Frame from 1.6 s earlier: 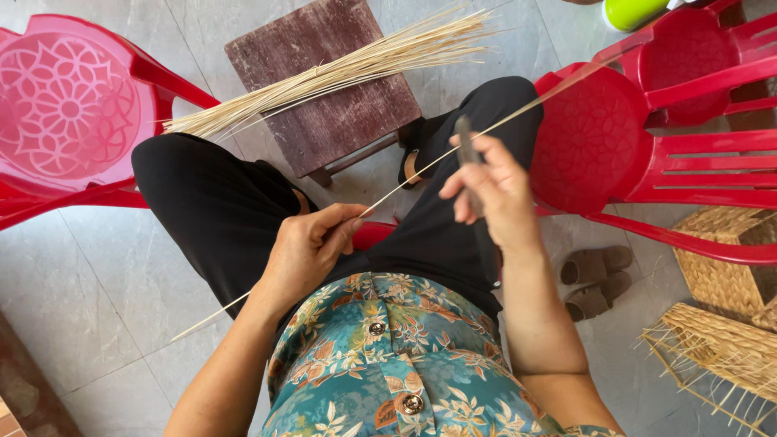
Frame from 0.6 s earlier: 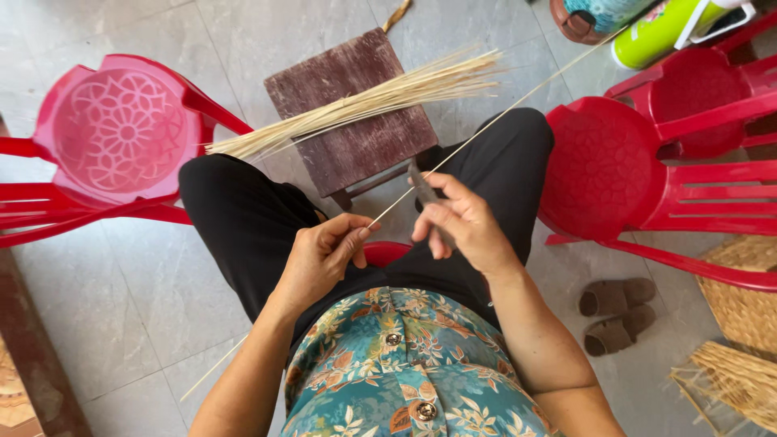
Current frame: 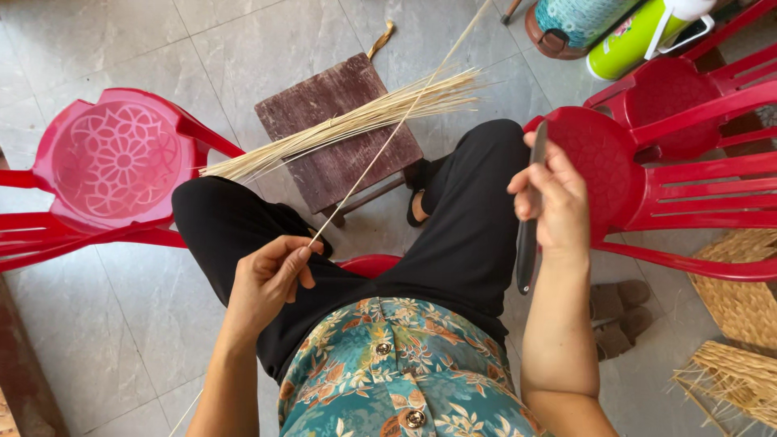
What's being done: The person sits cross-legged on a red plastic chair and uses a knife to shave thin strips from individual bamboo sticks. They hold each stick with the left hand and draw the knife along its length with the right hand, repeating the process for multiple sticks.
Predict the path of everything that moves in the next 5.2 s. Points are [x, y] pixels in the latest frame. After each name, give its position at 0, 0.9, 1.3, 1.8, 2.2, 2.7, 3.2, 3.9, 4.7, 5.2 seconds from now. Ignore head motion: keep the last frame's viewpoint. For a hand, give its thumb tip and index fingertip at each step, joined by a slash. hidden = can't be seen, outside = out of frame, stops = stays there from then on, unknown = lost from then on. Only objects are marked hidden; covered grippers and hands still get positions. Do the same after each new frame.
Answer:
dark-handled knife: [531, 206] [533, 204] [446, 253] [456, 232] [430, 256] [424, 255] [451, 241] [398, 248] [584, 257] [580, 273]
thin bamboo strip: [330, 218] [327, 257] [357, 243] [395, 228] [402, 218] [423, 202] [436, 196] [336, 201] [599, 201] [614, 169]
left hand: [308, 247]/[321, 247] [313, 267]/[321, 265] [363, 239]/[370, 236] [371, 247]/[374, 248] [369, 243]/[372, 243] [372, 244]/[373, 243] [370, 243]/[374, 241] [326, 157]/[337, 150] [335, 175]/[336, 168] [306, 166]/[306, 162]
right hand: [537, 163]/[529, 135] [530, 165]/[527, 148] [428, 250]/[418, 209] [439, 215]/[430, 193] [412, 244]/[403, 214] [407, 239]/[396, 214] [426, 224]/[416, 199] [376, 255]/[363, 229] [576, 233]/[570, 232] [567, 246]/[565, 250]

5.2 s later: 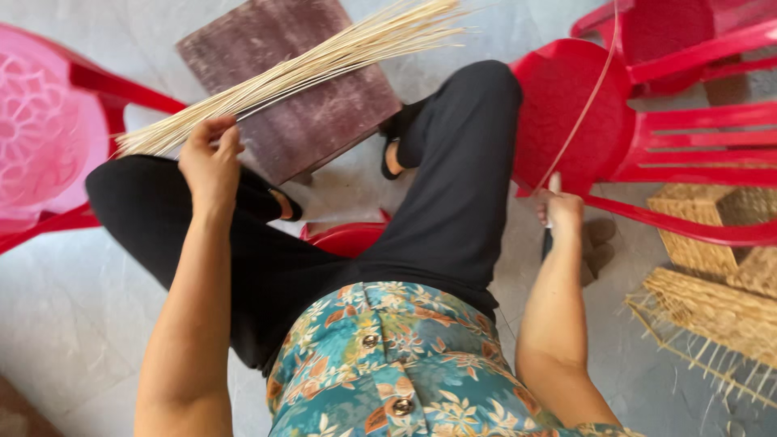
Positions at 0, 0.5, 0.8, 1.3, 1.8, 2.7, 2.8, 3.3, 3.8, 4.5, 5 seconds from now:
dark-handled knife: [551, 216] [570, 181] [439, 181] [427, 183] [427, 189] [425, 195] [425, 194] [412, 213] [371, 237] [368, 239] [472, 192]
thin bamboo strip: hidden hidden hidden hidden [309, 91] [45, 40] hidden [279, 181] [317, 200] [323, 218] [342, 207]
left hand: [233, 127]/[232, 121] [266, 106]/[264, 103] [276, 106]/[271, 102] [269, 101]/[260, 100] [263, 106]/[257, 106] [40, 65]/outside unknown
right hand: [539, 188]/[537, 193] [584, 127]/[566, 123] [427, 137]/[404, 132] [406, 144]/[389, 141] [406, 145]/[388, 142] [402, 147]/[393, 147] [404, 148]/[394, 148] [387, 187]/[367, 178] [348, 228]/[323, 193] [343, 227]/[327, 213] [454, 144]/[438, 125]

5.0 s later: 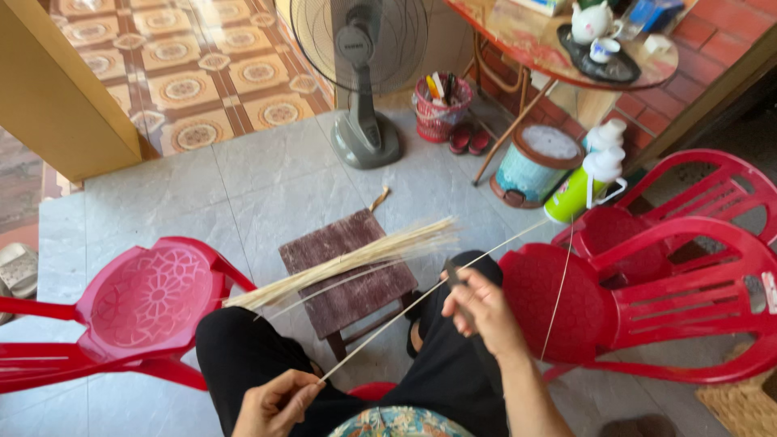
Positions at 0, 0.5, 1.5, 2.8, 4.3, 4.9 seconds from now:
dark-handled knife: [472, 323] [534, 295] [436, 316] [434, 334] [450, 318] [493, 305]
thin bamboo strip: [376, 333] [295, 363] [367, 316] [385, 309] [378, 305] [175, 330]
left hand: [315, 386]/[320, 383] [245, 402]/[253, 398] [308, 370]/[313, 367] [306, 372]/[309, 372] [291, 374]/[295, 373] [170, 346]/[178, 343]
right hand: [456, 287]/[445, 276] [536, 251]/[531, 238] [424, 289]/[416, 273] [419, 305]/[407, 291] [439, 285]/[429, 267] [486, 266]/[479, 244]

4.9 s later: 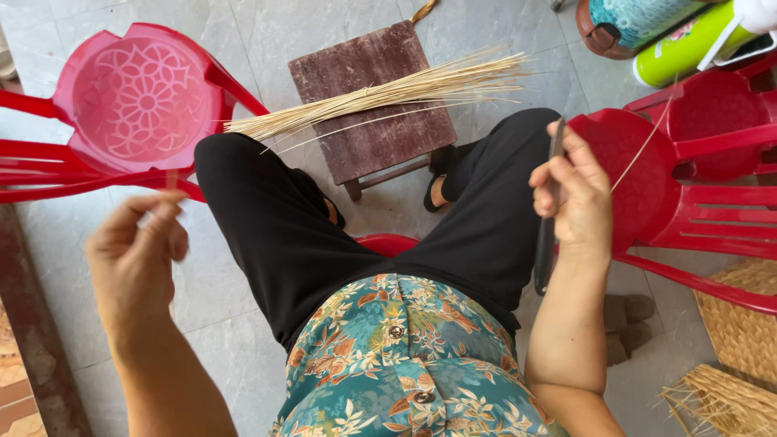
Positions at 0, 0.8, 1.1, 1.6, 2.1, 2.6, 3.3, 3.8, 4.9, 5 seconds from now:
dark-handled knife: [550, 206] [437, 239] [470, 227] [437, 235] [469, 216] [549, 192] [458, 214] [542, 193] [526, 197] [540, 193]
thin bamboo strip: [171, 188] [363, 177] [349, 183] [395, 197] [404, 201] [328, 240] [364, 221] [314, 242] [328, 240] [326, 236]
left hand: [167, 205]/[177, 202] [354, 177]/[351, 175] [388, 229]/[391, 213] [363, 223]/[367, 219] [343, 245]/[348, 241] [304, 254]/[310, 249] [326, 247]/[331, 243] [287, 258]/[291, 254] [308, 253]/[312, 244] [307, 249]/[310, 242]
right hand: [557, 157]/[553, 127] [420, 214]/[411, 169] [459, 189]/[449, 158] [419, 212]/[409, 179] [457, 181]/[444, 164] [562, 141]/[557, 121] [443, 187]/[431, 168] [551, 144]/[546, 124] [529, 150]/[522, 132] [546, 145]/[541, 125]

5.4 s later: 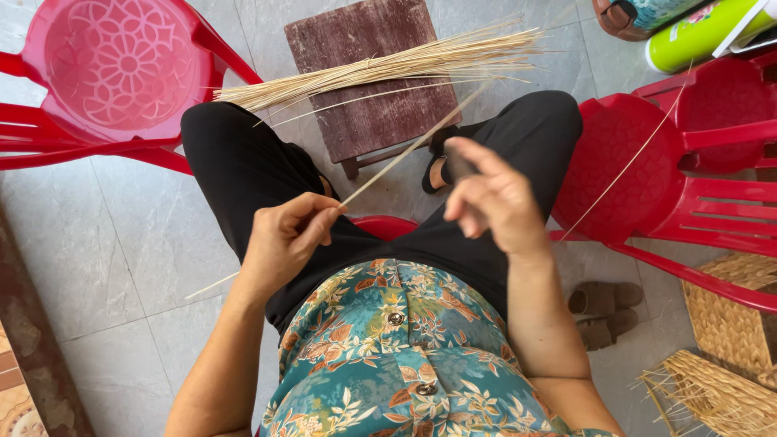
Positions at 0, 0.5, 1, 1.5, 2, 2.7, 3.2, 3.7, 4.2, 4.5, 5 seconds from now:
dark-handled knife: [476, 204] [496, 190] [543, 179] [442, 198] [550, 178] [472, 213] [572, 194] [441, 225] [503, 193] [569, 195] [420, 223]
thin bamboo strip: [340, 206] [371, 191] [307, 176] [379, 183] [328, 191] [401, 180] [259, 213] [415, 201] [391, 196] [337, 212] [431, 167]
left hand: [334, 210]/[340, 210] [312, 225]/[321, 225] [278, 201]/[288, 200] [341, 210]/[348, 207] [275, 219]/[283, 215] [336, 216]/[342, 212] [259, 216]/[269, 211] [369, 231]/[373, 221] [350, 226]/[349, 218] [311, 230]/[314, 224] [360, 217]/[364, 211]
right hand: [467, 183]/[456, 142] [486, 149]/[484, 126] [546, 136]/[545, 106] [427, 174]/[421, 152] [564, 130]/[563, 111] [458, 175]/[452, 151] [581, 144]/[583, 124] [429, 209]/[417, 185] [498, 163]/[495, 139] [581, 145]/[586, 121] [406, 209]/[393, 180]

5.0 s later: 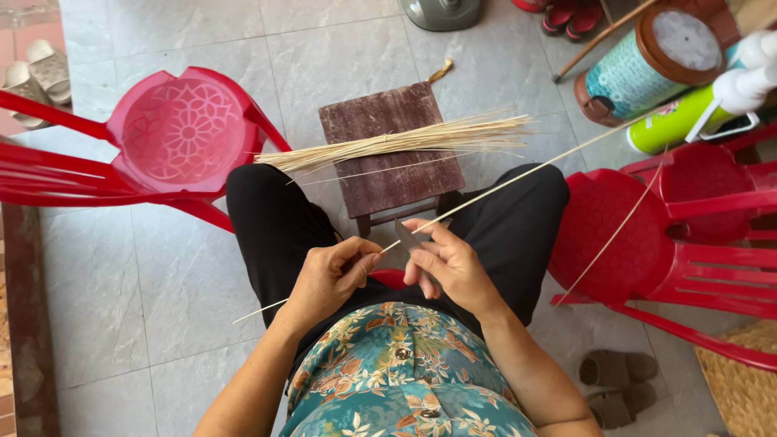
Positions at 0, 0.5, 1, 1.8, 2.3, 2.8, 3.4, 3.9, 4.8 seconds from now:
dark-handled knife: [427, 267] [521, 236] [458, 257] [545, 254] [453, 275] [487, 247] [489, 248] [487, 241] [451, 277]
thin bamboo strip: [437, 218] [372, 241] [352, 247] [343, 250] [387, 243] [363, 259] [327, 254] [342, 263] hidden
left hand: [374, 259]/[378, 255] [326, 266]/[330, 263] [342, 255]/[346, 254] [325, 263]/[326, 261] [360, 261]/[366, 259] [334, 273]/[339, 271] [322, 258]/[329, 258] [324, 270]/[332, 271] [79, 90]/[82, 92]
right hand: [415, 254]/[404, 229] [520, 199]/[515, 181] [451, 239]/[441, 209] [553, 205]/[549, 187] [439, 260]/[426, 225] [480, 213]/[469, 197] [482, 227]/[475, 195] [480, 211]/[472, 191] [438, 257]/[419, 241]

